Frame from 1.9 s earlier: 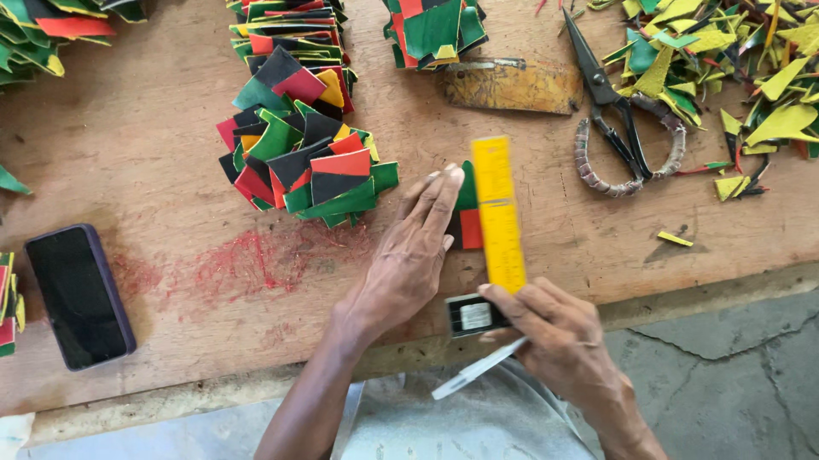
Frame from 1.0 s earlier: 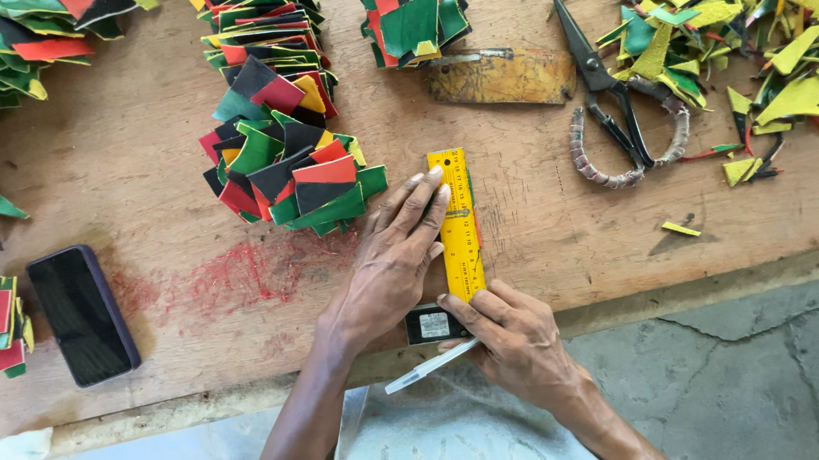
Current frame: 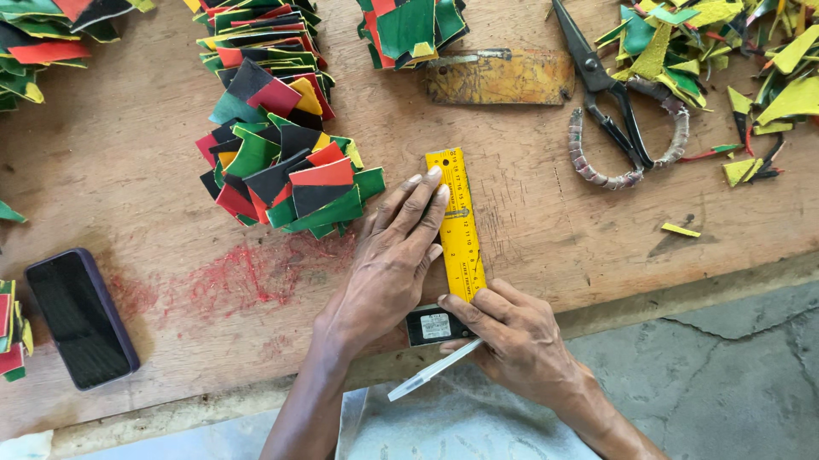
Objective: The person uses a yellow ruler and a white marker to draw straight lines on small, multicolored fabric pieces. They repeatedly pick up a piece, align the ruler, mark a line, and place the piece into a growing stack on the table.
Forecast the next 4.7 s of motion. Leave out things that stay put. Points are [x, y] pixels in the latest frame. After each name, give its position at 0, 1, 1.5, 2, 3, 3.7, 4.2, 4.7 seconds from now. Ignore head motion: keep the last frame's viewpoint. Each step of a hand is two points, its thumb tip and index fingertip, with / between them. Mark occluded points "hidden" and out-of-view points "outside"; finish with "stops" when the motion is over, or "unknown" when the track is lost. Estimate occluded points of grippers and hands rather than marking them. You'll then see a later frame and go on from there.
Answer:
yellow try-square ruler with black handle: [458, 240] [459, 239] [458, 238] [458, 240] [452, 241] [454, 242] [541, 219] [547, 217]
white marker pen: [435, 369] [439, 371] [438, 371] [547, 337] [554, 182] [583, 231] [507, 306] [520, 323]
green, red and black patchwork piece: hidden hidden hidden hidden hidden hidden [448, 216] [446, 243]
left hand: [434, 249]/[443, 190] [438, 248]/[443, 189] [453, 259]/[441, 188] [454, 260]/[440, 189] [450, 261]/[444, 193] [451, 263]/[445, 194] [431, 248]/[426, 173] [406, 252]/[430, 180]
right hand: [447, 348]/[442, 296] [449, 349]/[443, 298] [447, 348]/[441, 297] [506, 299]/[492, 287] [478, 179]/[483, 167] [500, 225]/[501, 220] [500, 323]/[509, 268] [528, 325]/[519, 272]

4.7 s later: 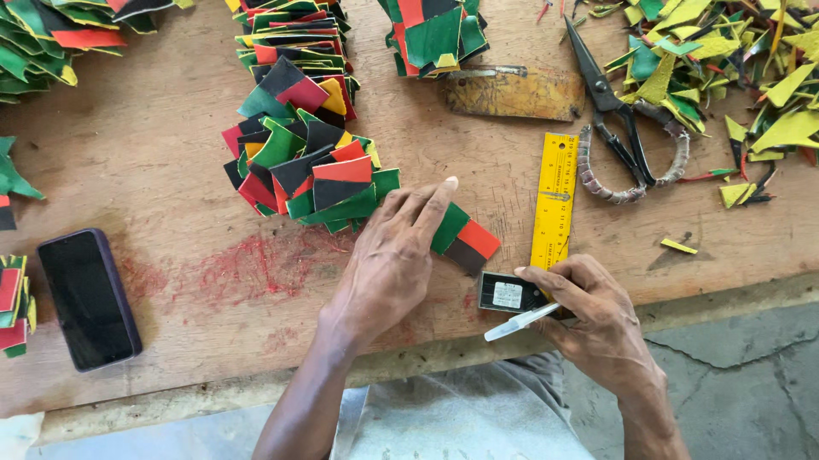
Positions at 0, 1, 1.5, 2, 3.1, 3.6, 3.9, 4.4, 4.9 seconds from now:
yellow try-square ruler with black handle: [552, 221] [547, 225] [471, 244] [470, 239] stops
white marker pen: [522, 321] [524, 342] [443, 364] [443, 360] [446, 356] [447, 356] [448, 355] [624, 276] [583, 258]
green, red and black patchwork piece: [461, 235] [464, 240] [451, 219] stops
left hand: [421, 243]/[450, 175] [451, 282]/[446, 217] [443, 236]/[446, 191] [448, 252]/[458, 188] [458, 259]/[457, 187] stops
right hand: [529, 323]/[524, 272] [523, 331]/[523, 279] [472, 346]/[455, 304] [473, 340]/[452, 298] [474, 339]/[454, 294] [474, 340]/[456, 295] [475, 340]/[456, 294] [553, 261]/[533, 235] [510, 246]/[518, 238]

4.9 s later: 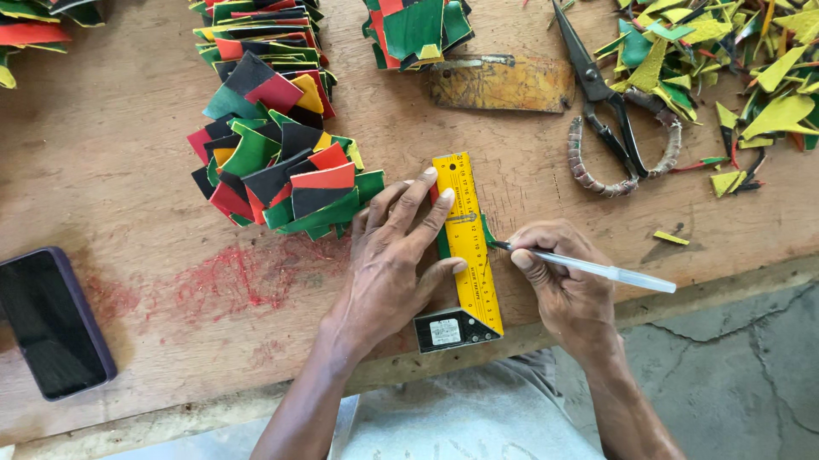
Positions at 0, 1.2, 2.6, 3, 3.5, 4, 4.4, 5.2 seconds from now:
yellow try-square ruler with black handle: [467, 244] [546, 227] [555, 231] [553, 235] [552, 232] [554, 232] [556, 231] [510, 243]
white marker pen: [589, 267] [502, 312] [517, 327] [513, 326] [512, 324] [511, 323] [514, 324] [495, 400]
green, red and black patchwork piece: [444, 230] [462, 222] [419, 4] stops
red, black and green striped patchwork piece: [324, 198] [324, 198] [324, 198] [340, 206] [339, 203] [330, 221] [428, 230] [462, 219]
left hand: [459, 270]/[446, 195] [447, 260]/[433, 179] [343, 235]/[333, 148] [339, 228]/[338, 170] [344, 235]/[338, 169] [335, 211]/[311, 195] [430, 223]/[428, 202] [453, 254]/[451, 181]
right hand: [511, 256]/[519, 246] [498, 336]/[509, 282] [523, 332]/[521, 279] [519, 333]/[520, 278] [520, 333]/[521, 277] [520, 333]/[520, 279] [519, 330]/[522, 277] [491, 355]/[488, 307]

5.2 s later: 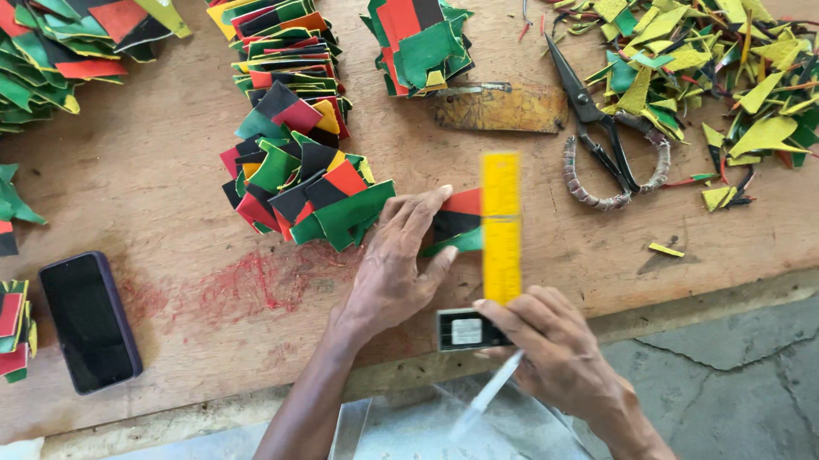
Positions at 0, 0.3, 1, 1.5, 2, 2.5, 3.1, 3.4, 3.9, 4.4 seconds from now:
yellow try-square ruler with black handle: [502, 245] [467, 252] [469, 248] [469, 246] [468, 247] [468, 248] [468, 253] [471, 245] [543, 237] [541, 236]
white marker pen: [488, 394] [453, 387] [452, 380] [526, 365] [566, 212] [565, 233] [465, 351] [489, 345] [516, 330] [523, 341]
red, black and green striped patchwork piece: [456, 221] [446, 226] [446, 225] [444, 224] [443, 225] [443, 227] [445, 230] [447, 233] [452, 232] [441, 245]
left hand: [449, 255]/[445, 187] [438, 252]/[452, 202] [440, 248]/[460, 199] [466, 263]/[455, 195] [463, 264]/[451, 194] [463, 264]/[449, 196] [456, 253]/[455, 197] [444, 247]/[450, 193] [444, 252]/[433, 176] [423, 234]/[412, 224]
right hand: [485, 353]/[481, 305] [459, 357]/[453, 307] [458, 351]/[452, 304] [484, 325]/[474, 301] [508, 203]/[510, 192] [505, 220]/[505, 208] [479, 350]/[467, 302] [490, 348]/[490, 307] [522, 337]/[518, 288] [523, 341]/[518, 289]

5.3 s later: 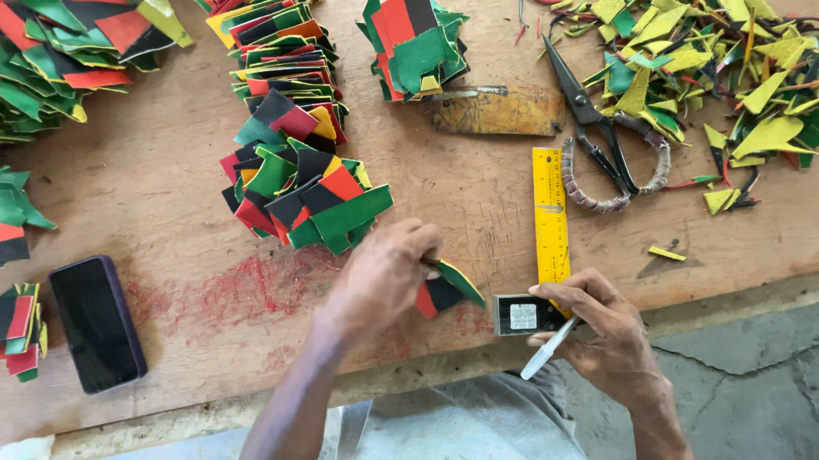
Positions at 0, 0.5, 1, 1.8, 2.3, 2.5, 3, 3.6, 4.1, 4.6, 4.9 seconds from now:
yellow try-square ruler with black handle: [552, 235] [549, 236] [551, 235] [551, 232] [550, 237] [551, 247] [515, 258] [475, 242] stops
white marker pen: [548, 349] [534, 350] [532, 348] [533, 345] [533, 348] [538, 367] [506, 396] [461, 361] [461, 359] [461, 361] [554, 316]
red, black and green striped patchwork piece: [444, 286] [511, 128] [480, 147] [480, 148] [506, 129] [506, 141] [467, 214] [468, 207] stops
worn yellow-brown rectangular plate: [496, 110] [496, 110] [512, 151] [513, 154] [531, 134] [533, 136] [509, 124] stops
left hand: [436, 270]/[426, 257] [483, 132]/[488, 107] [463, 133]/[477, 106] [480, 181]/[476, 130] [507, 159]/[498, 118] [507, 164]/[503, 132] [452, 225]/[459, 198] [452, 236]/[457, 189] [456, 240]/[458, 189] [461, 246]/[464, 197] [471, 254]/[460, 193]
right hand: [529, 343]/[536, 287] [524, 338]/[532, 288] [524, 335]/[531, 284] [523, 333]/[530, 283] [532, 338]/[533, 286] [531, 358]/[534, 306] [504, 375]/[501, 323] [483, 336]/[466, 299] [466, 342]/[464, 297] [466, 344]/[462, 298] [502, 294]/[490, 261]

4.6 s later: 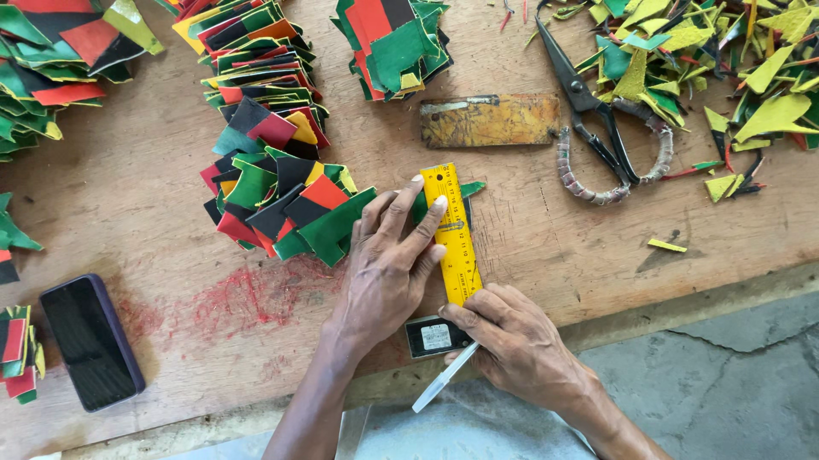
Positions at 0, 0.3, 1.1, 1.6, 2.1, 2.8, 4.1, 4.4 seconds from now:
yellow try-square ruler with black handle: [454, 252] [454, 249] [450, 251] [451, 252] [537, 238] stops
white marker pen: [445, 377] [537, 332] [539, 229] [569, 342] [517, 339] [508, 343] [517, 340] [517, 338]
red, black and green striped patchwork piece: [448, 215] [447, 212] [442, 215] [443, 216] [445, 222] [445, 235] [400, 51] [400, 51]
left hand: [442, 257]/[442, 205] [452, 265]/[437, 201] [450, 264]/[435, 202] [450, 267]/[436, 205] [439, 255]/[417, 183] [427, 216]/[429, 195] [327, 255]/[275, 215] [307, 251]/[284, 229]
right hand: [451, 358]/[444, 312] [483, 308]/[470, 274] [477, 210]/[471, 196] [492, 317]/[477, 302] [511, 339]/[512, 288] [510, 342]/[508, 294] [507, 341]/[510, 291] [515, 339]/[510, 290]

